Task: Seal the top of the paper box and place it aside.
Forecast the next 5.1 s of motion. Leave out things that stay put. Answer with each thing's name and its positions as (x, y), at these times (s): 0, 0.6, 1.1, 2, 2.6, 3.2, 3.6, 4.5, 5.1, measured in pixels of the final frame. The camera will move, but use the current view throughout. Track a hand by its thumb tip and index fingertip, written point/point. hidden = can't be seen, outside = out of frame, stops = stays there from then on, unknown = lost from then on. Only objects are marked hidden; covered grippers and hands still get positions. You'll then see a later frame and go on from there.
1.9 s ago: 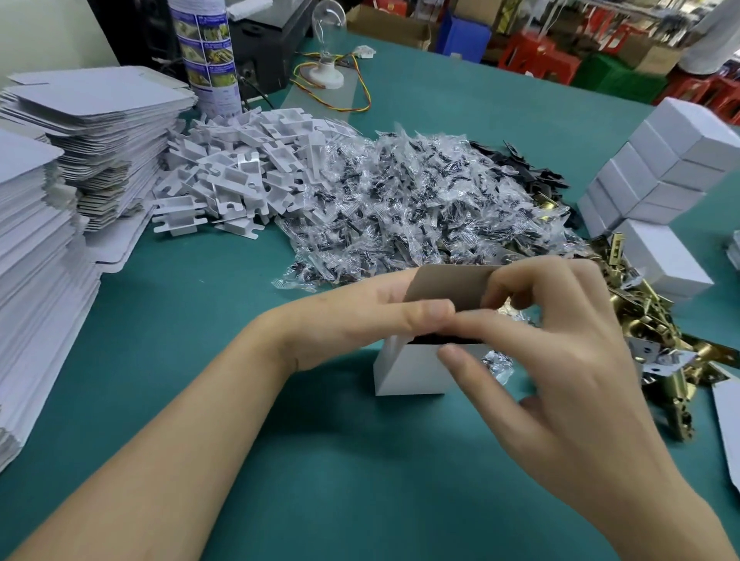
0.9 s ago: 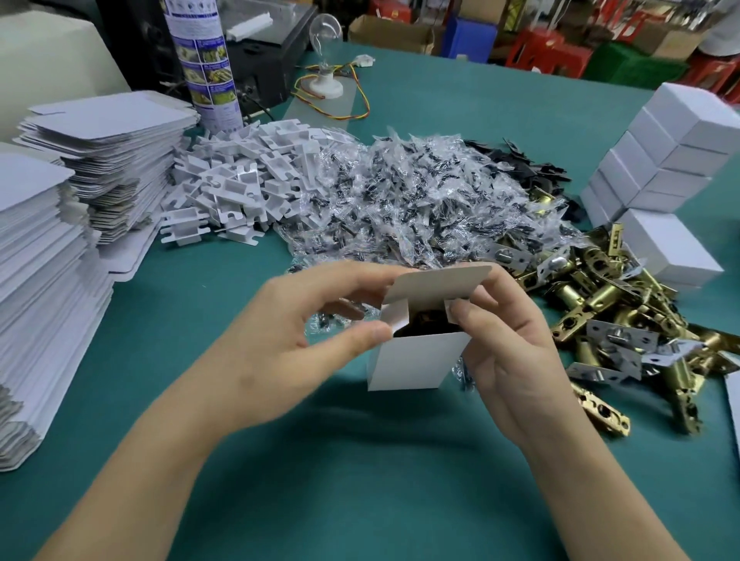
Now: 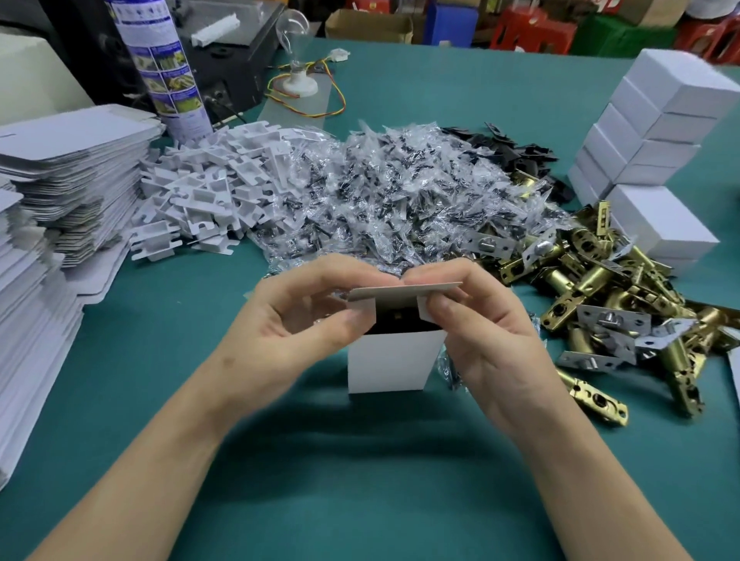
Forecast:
white paper box: (395, 345) (393, 344) (393, 345) (391, 347) (391, 347) (390, 346) (391, 348) (376, 322) (621, 165)
left hand: (369, 309)/(396, 286) (388, 327)/(387, 312) (381, 316)/(399, 299) (372, 320)/(394, 301) (373, 331)/(388, 299) (371, 343)/(392, 299) (371, 339)/(391, 304) (376, 323)/(378, 307) (371, 287)/(393, 294)
right hand: (441, 280)/(416, 274) (430, 311)/(402, 301) (428, 305)/(406, 286) (431, 322)/(406, 302) (425, 324)/(410, 307) (426, 323)/(410, 303) (426, 321)/(407, 307) (329, 401)/(413, 301) (599, 193)/(651, 158)

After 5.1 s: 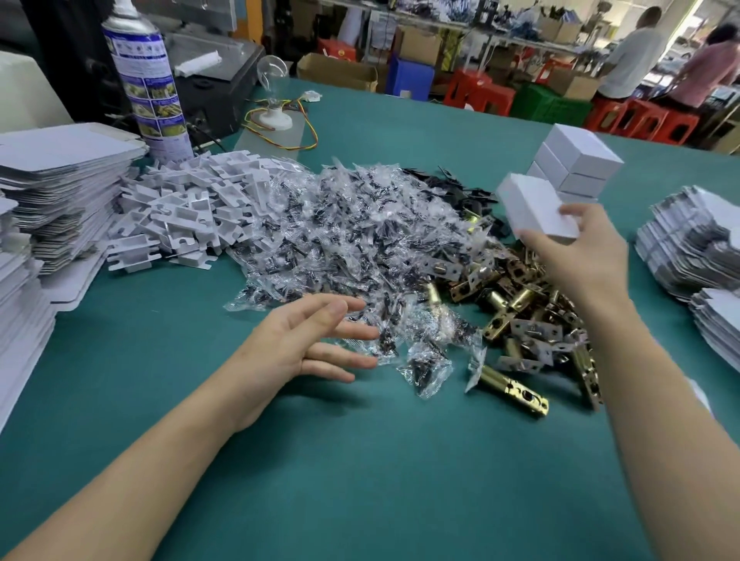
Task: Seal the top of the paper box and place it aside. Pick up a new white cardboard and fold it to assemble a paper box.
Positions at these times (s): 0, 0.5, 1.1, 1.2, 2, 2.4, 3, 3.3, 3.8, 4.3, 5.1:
white paper box: (536, 211) (573, 236) stops
white cardboard box blank: (60, 147) (60, 147) (60, 147) (60, 147) (60, 147) (60, 147) (113, 138) (114, 134) (149, 36) (388, 244) (385, 251)
clear bag of black screws: (284, 327) (284, 327) (284, 327) (284, 327) (284, 327) (284, 327) (284, 327) (281, 321) (289, 301) hidden hidden
left hand: (346, 296)/(362, 305) (360, 323)/(376, 329) (364, 328)/(379, 335) (363, 328)/(378, 334) (303, 236)/(316, 232) (170, 141)/(170, 132) (84, 157)/(85, 152) (64, 145)/(73, 138) (92, 41)/(105, 16) (342, 269)/(341, 236) (366, 292)/(362, 260)
right hand: (522, 231)/(559, 207) (559, 247)/(598, 231) (556, 260)/(597, 237) (552, 262)/(598, 236) (566, 220)/(604, 205) (327, 285)/(338, 260) (291, 328)/(306, 323) (273, 354)/(284, 329) (274, 324)/(287, 303) (393, 251)/(346, 245) (387, 263)/(342, 252)

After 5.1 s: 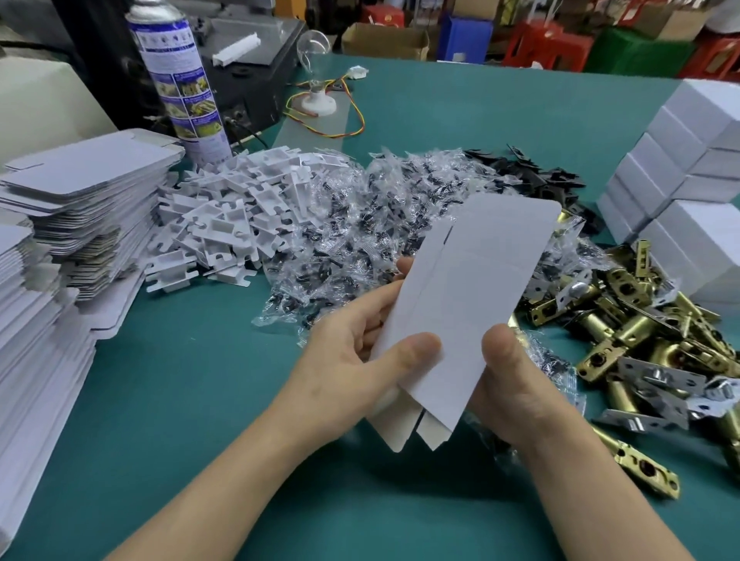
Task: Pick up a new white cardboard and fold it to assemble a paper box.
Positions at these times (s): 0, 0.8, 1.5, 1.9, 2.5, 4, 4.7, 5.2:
white cardboard box blank: (465, 307) (436, 301) (418, 295) (418, 303) (442, 316) (422, 370) (397, 365) (398, 370)
left hand: (429, 337)/(421, 284) (441, 364)/(429, 302) (391, 294)/(407, 280) (380, 275)/(405, 283) (370, 267)/(439, 298) (377, 273)/(381, 221) (385, 286)/(395, 264) (387, 287)/(370, 312)
right hand: (467, 321)/(396, 276) (413, 320)/(406, 285) (439, 282)/(412, 292) (482, 263)/(408, 270) (461, 277)/(440, 254) (435, 272)/(410, 251) (431, 288)/(416, 290) (430, 291)/(423, 300)

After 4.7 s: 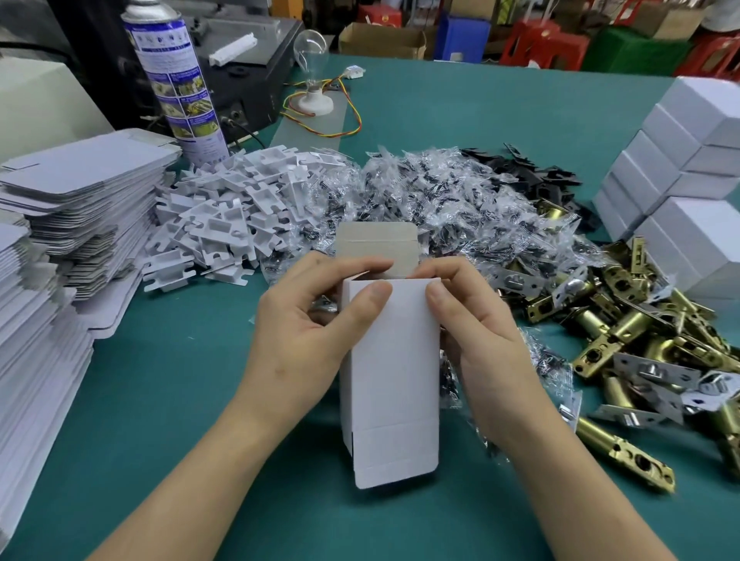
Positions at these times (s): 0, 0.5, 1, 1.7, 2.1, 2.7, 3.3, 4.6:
white cardboard box blank: (391, 359) (394, 363) (398, 360) (415, 382) (416, 394) (414, 399) (427, 414) (441, 383)
left hand: (381, 283)/(391, 262) (383, 285)/(366, 309) (376, 282)/(349, 212) (385, 285)/(375, 294) (383, 297)/(398, 272) (374, 301)/(391, 286) (393, 312)/(399, 304) (384, 295)/(397, 269)
right hand: (426, 286)/(411, 287) (426, 288)/(419, 297) (429, 282)/(434, 241) (423, 292)/(416, 283) (414, 294)/(405, 282) (408, 304)/(396, 279) (404, 310)/(391, 298) (437, 292)/(430, 278)

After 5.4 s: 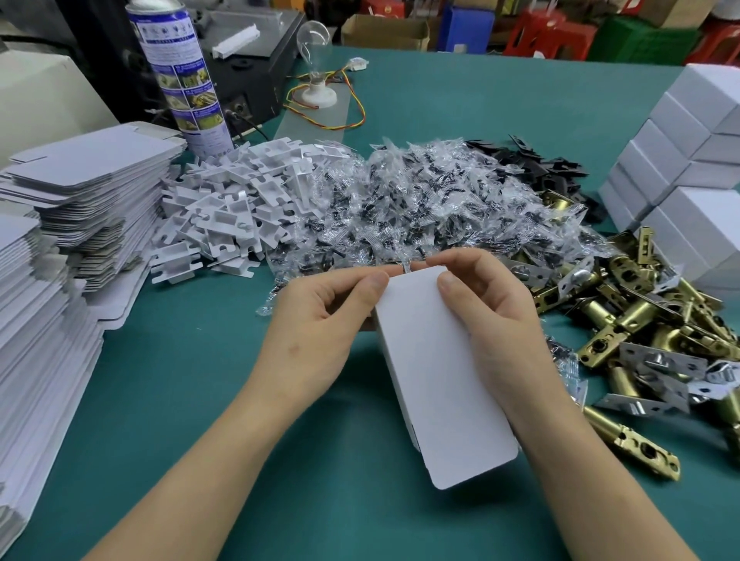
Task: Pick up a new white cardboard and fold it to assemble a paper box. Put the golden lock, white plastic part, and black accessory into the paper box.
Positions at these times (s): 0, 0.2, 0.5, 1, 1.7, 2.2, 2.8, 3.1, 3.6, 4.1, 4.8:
white cardboard box blank: (442, 372) (442, 374) (442, 377) (392, 290) (429, 318) (446, 364) (446, 362) (450, 356) (441, 357) (437, 371) (438, 373)
golden lock latch: hidden hidden hidden hidden (526, 334) (522, 315) (531, 330) (562, 218) (538, 291) (477, 319) (479, 343)
left hand: (377, 277)/(405, 274) (377, 277)/(408, 273) (376, 282)/(403, 280) (353, 282)/(383, 292) (407, 348)/(394, 311) (414, 383)/(409, 339) (415, 381)/(410, 336) (413, 379)/(408, 335) (414, 392)/(409, 333) (418, 393)/(443, 351) (414, 397)/(439, 361)
right hand: (441, 280)/(428, 267) (441, 282)/(428, 269) (442, 283)/(429, 271) (397, 319)/(397, 262) (523, 296)/(512, 283) (518, 291)/(527, 305) (505, 303)/(515, 319) (552, 235)/(537, 219) (516, 250)/(528, 254) (441, 314)/(480, 280) (439, 364)/(445, 330)

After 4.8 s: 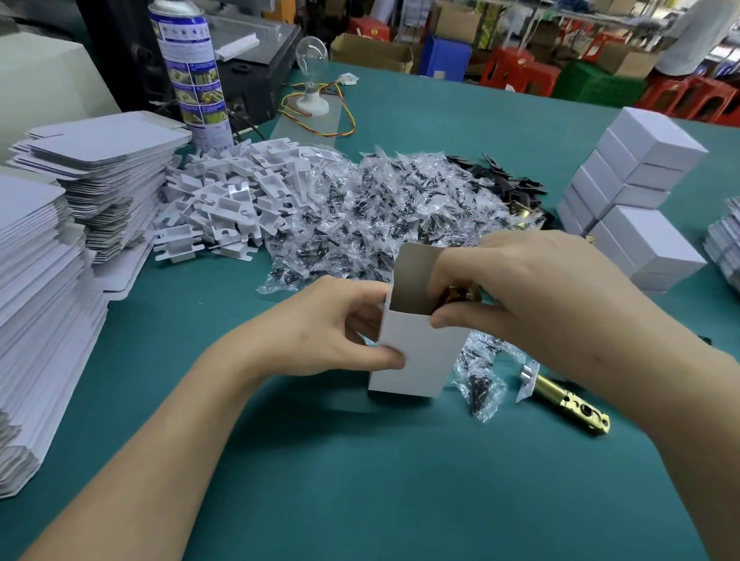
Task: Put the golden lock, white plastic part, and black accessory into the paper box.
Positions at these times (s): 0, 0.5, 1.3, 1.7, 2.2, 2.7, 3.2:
white cardboard box blank: (422, 335) (427, 341) (427, 351) stops
golden lock latch: (458, 301) (450, 327) (440, 358) stops
clear bag of black screws: (481, 391) (481, 391) (486, 403) (486, 401) (484, 388) (489, 323) (501, 320)
left hand: (401, 357)/(424, 325) (395, 365)/(417, 337) (391, 382)/(413, 365) (390, 389)/(406, 366) (392, 394)/(405, 365) stops
right hand: (428, 311)/(431, 295) (479, 256)/(478, 245) (465, 388)/(487, 382) (471, 385)/(485, 381) (468, 366)/(468, 363) (477, 298)/(472, 288) (408, 200)/(404, 196)

